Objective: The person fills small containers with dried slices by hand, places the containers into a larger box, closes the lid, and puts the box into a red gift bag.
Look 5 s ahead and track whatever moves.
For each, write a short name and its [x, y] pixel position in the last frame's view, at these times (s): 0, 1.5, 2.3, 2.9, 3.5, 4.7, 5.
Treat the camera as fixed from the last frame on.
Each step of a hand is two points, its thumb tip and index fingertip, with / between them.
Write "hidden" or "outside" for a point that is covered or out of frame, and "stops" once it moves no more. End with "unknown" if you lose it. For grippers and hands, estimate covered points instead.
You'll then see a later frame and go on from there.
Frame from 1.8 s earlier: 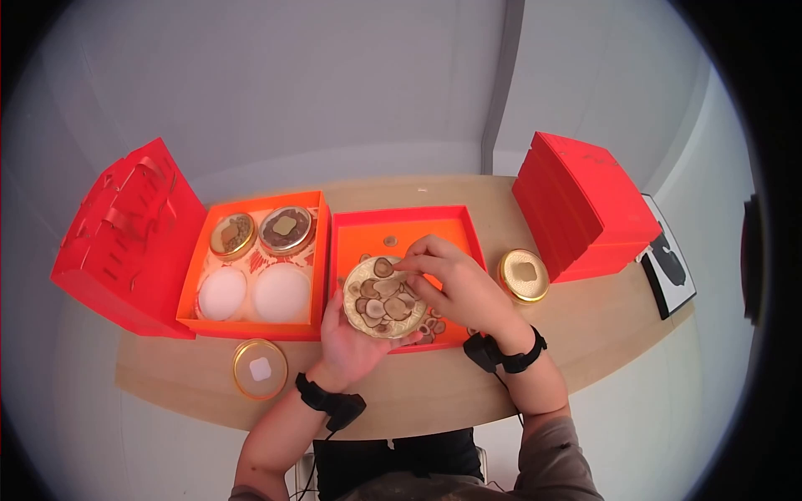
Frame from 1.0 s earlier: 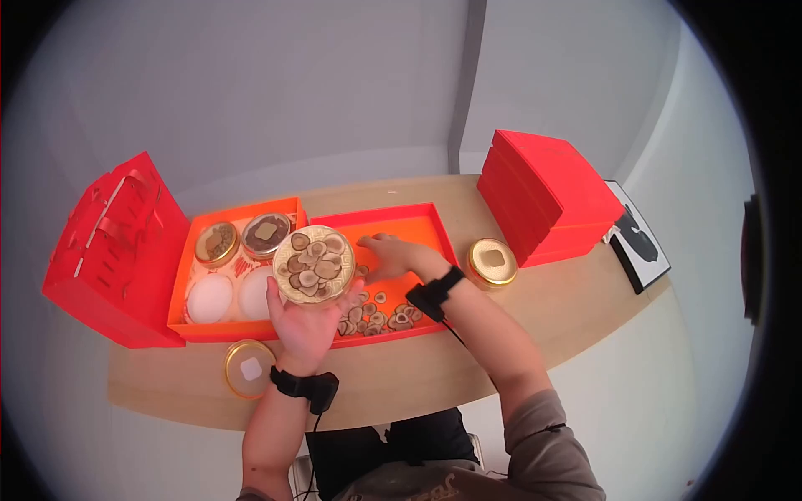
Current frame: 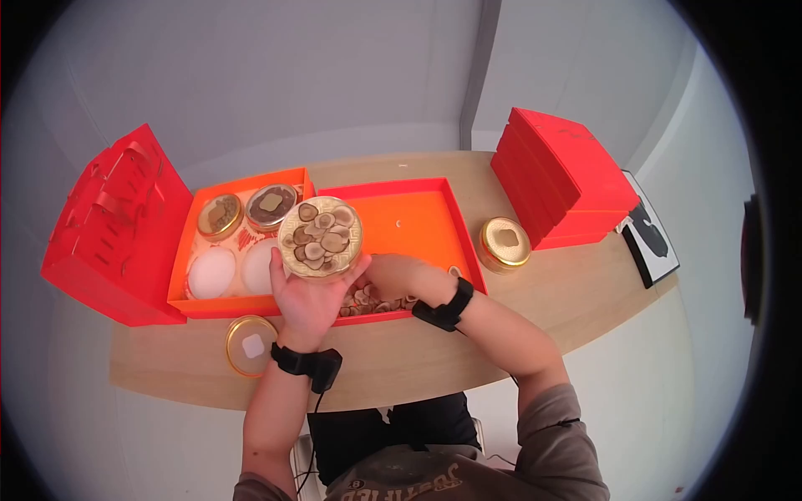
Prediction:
round gold jar of dried slices: [320, 237] [363, 260] [369, 264] [364, 260] [362, 256] [334, 243] [335, 243]
left hand: [272, 246]/[313, 216] [319, 251]/[364, 235] [324, 251]/[371, 235] [319, 252]/[363, 235] [316, 250]/[363, 232] [285, 246]/[330, 222] [286, 246]/[331, 222]
right hand: [371, 297]/[366, 290] [367, 256]/[361, 244] [371, 243]/[366, 231] [366, 266]/[360, 249] [377, 252]/[371, 237] [387, 304]/[376, 297] [383, 301]/[379, 295]

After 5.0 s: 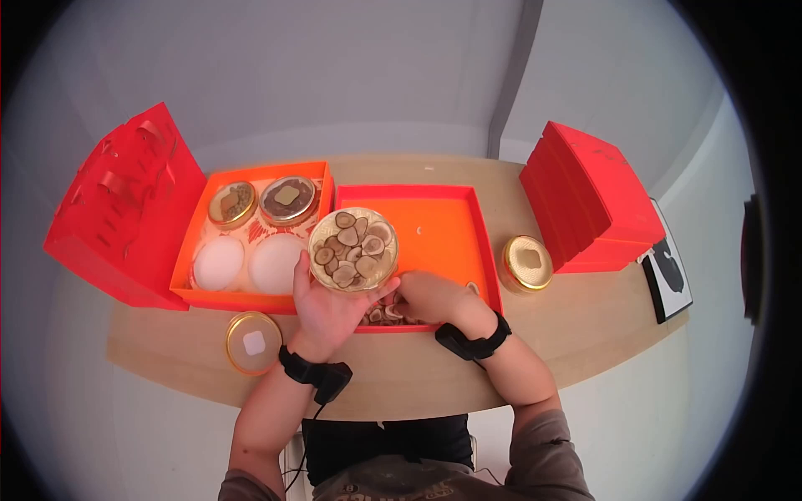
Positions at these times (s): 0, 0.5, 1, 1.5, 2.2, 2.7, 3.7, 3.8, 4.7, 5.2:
round gold jar of dried slices: [353, 249] [360, 254] [387, 274] [396, 286] [391, 277] [380, 267] [382, 269] [379, 266] [378, 266] [355, 252]
round brown dried slice: hidden [417, 245] [385, 262] hidden hidden hidden hidden hidden hidden hidden
left hand: [300, 247]/[351, 226] [310, 249]/[359, 230] [340, 258]/[390, 245] [353, 263]/[403, 255] [344, 258]/[397, 246] [330, 254]/[381, 240] [336, 255]/[383, 240] [332, 253]/[381, 239] [333, 255]/[383, 240] [306, 250]/[356, 229]
right hand: [397, 313]/[394, 306] [419, 242]/[423, 242] [390, 265]/[389, 253] [391, 248]/[391, 239] [398, 264]/[394, 250] [387, 267]/[388, 245] [383, 285]/[377, 270] [387, 275]/[380, 264] [401, 243]/[401, 228] [394, 308]/[382, 288]

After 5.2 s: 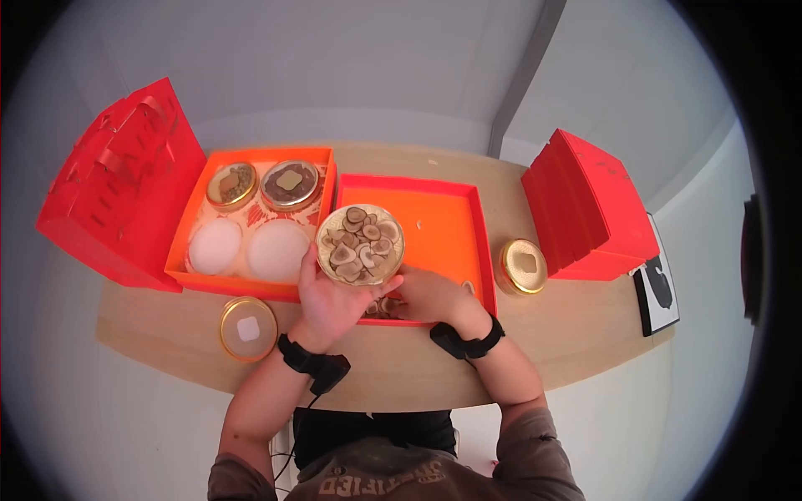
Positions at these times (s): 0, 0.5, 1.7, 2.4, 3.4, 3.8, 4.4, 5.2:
round gold jar of dried slices: [360, 245] [361, 246] [392, 273] [396, 276] [356, 243] [359, 244] stops
round brown dried slice: hidden hidden [378, 259] [371, 264] [328, 239] stops
left hand: [310, 240]/[362, 222] [314, 242]/[364, 223] [345, 254]/[396, 244] [351, 256]/[400, 246] [304, 238]/[358, 219] [308, 238]/[360, 221] [308, 240]/[361, 222] [314, 238]/[369, 223]
right hand: [392, 302]/[381, 282] [396, 311]/[392, 307] [394, 264]/[393, 255] [407, 248]/[402, 231] [393, 312]/[388, 307] [386, 303]/[382, 294] [387, 314]/[385, 305] [422, 242]/[431, 236]

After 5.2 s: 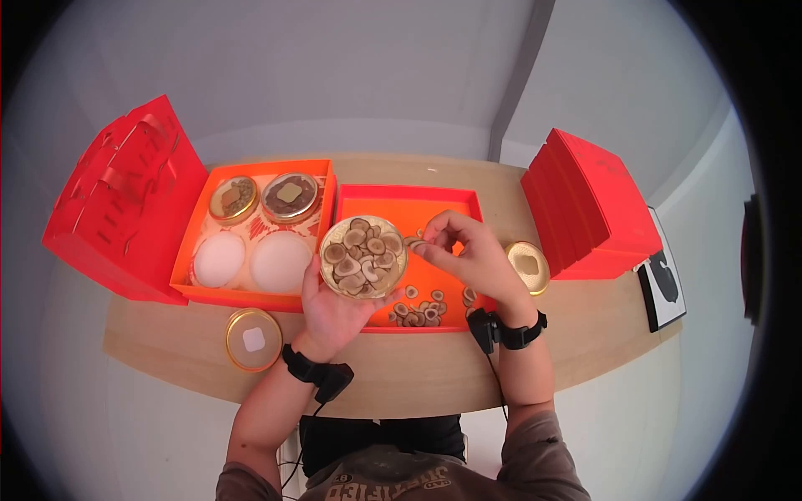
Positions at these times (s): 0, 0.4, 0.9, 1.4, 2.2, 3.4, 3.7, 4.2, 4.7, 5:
round gold jar of dried slices: [362, 257] [375, 265] [378, 268] hidden hidden [380, 269] [401, 319] [406, 402] [420, 392] [429, 389]
round brown dried slice: [333, 253] [346, 259] [352, 261] hidden hidden [348, 260] [367, 300] hidden hidden hidden
pinch of brown dried slices: [412, 242] [405, 258] [395, 258] [410, 233] [393, 243] hidden hidden hidden hidden hidden
left hand: [314, 250]/[367, 233] [327, 255]/[380, 240] [333, 256]/[386, 244] unknown
right hand: [420, 250]/[428, 243] [409, 261]/[408, 250] [401, 265]/[396, 255] [422, 233]/[421, 227] [407, 251]/[406, 241] [393, 313]/[417, 220] [405, 368]/[438, 271] [402, 436]/[435, 362] [410, 423]/[447, 362] [425, 416]/[458, 364]

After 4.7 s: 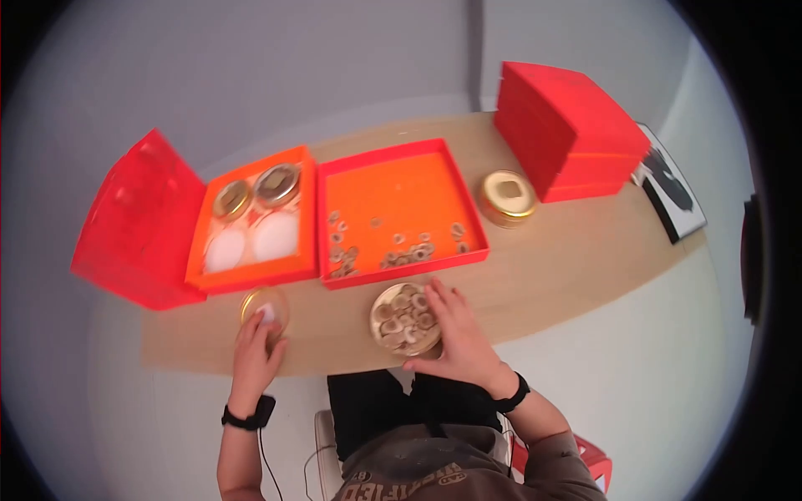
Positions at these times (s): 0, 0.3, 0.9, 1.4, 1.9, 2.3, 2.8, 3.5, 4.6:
clear gold-rimmed lid with label: [264, 312] [261, 311] [406, 333] [411, 320] [409, 315] stops
left hand: [282, 341]/[274, 327] [265, 345]/[258, 338] [356, 345]/[369, 327] [411, 368]/[369, 311] [408, 360]/[369, 307] [406, 358]/[366, 307] [404, 357]/[365, 307] [419, 349]/[401, 301] [421, 349]/[402, 302]
right hand: [411, 362]/[431, 288] [424, 352]/[445, 289] [447, 341]/[453, 300] [444, 321]/[444, 295] [442, 315]/[440, 291] [439, 313]/[439, 288] [437, 312]/[437, 287] [428, 320]/[428, 285] [429, 322]/[424, 284]

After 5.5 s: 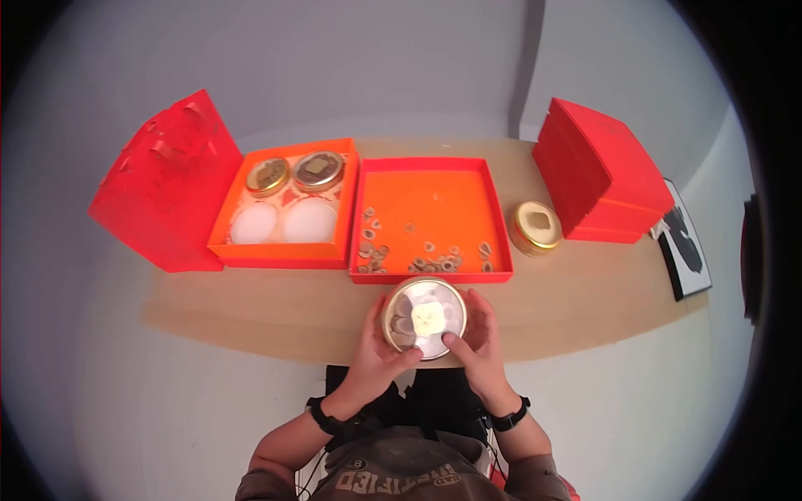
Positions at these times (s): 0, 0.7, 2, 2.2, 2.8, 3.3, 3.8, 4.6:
round gold jar of dried slices: [425, 321] [428, 352] [351, 317] [257, 226] [251, 211] [250, 218] stops
clear gold-rimmed lid with label: [426, 318] [428, 354] [351, 317] [256, 225] [250, 207] [249, 214] stops
left hand: [419, 352]/[384, 294] [403, 345]/[394, 307] [318, 303]/[322, 291] [219, 207]/[228, 204] [240, 179]/[239, 185] [255, 198]/[242, 184] [261, 233]/[253, 192] [259, 230]/[255, 201]
right hand: [447, 335]/[473, 291] [448, 347]/[448, 308] [465, 328]/[451, 310] [482, 317]/[472, 304] [480, 320]/[475, 305] [479, 321]/[476, 306] [475, 323]/[476, 305] [469, 330]/[472, 305]

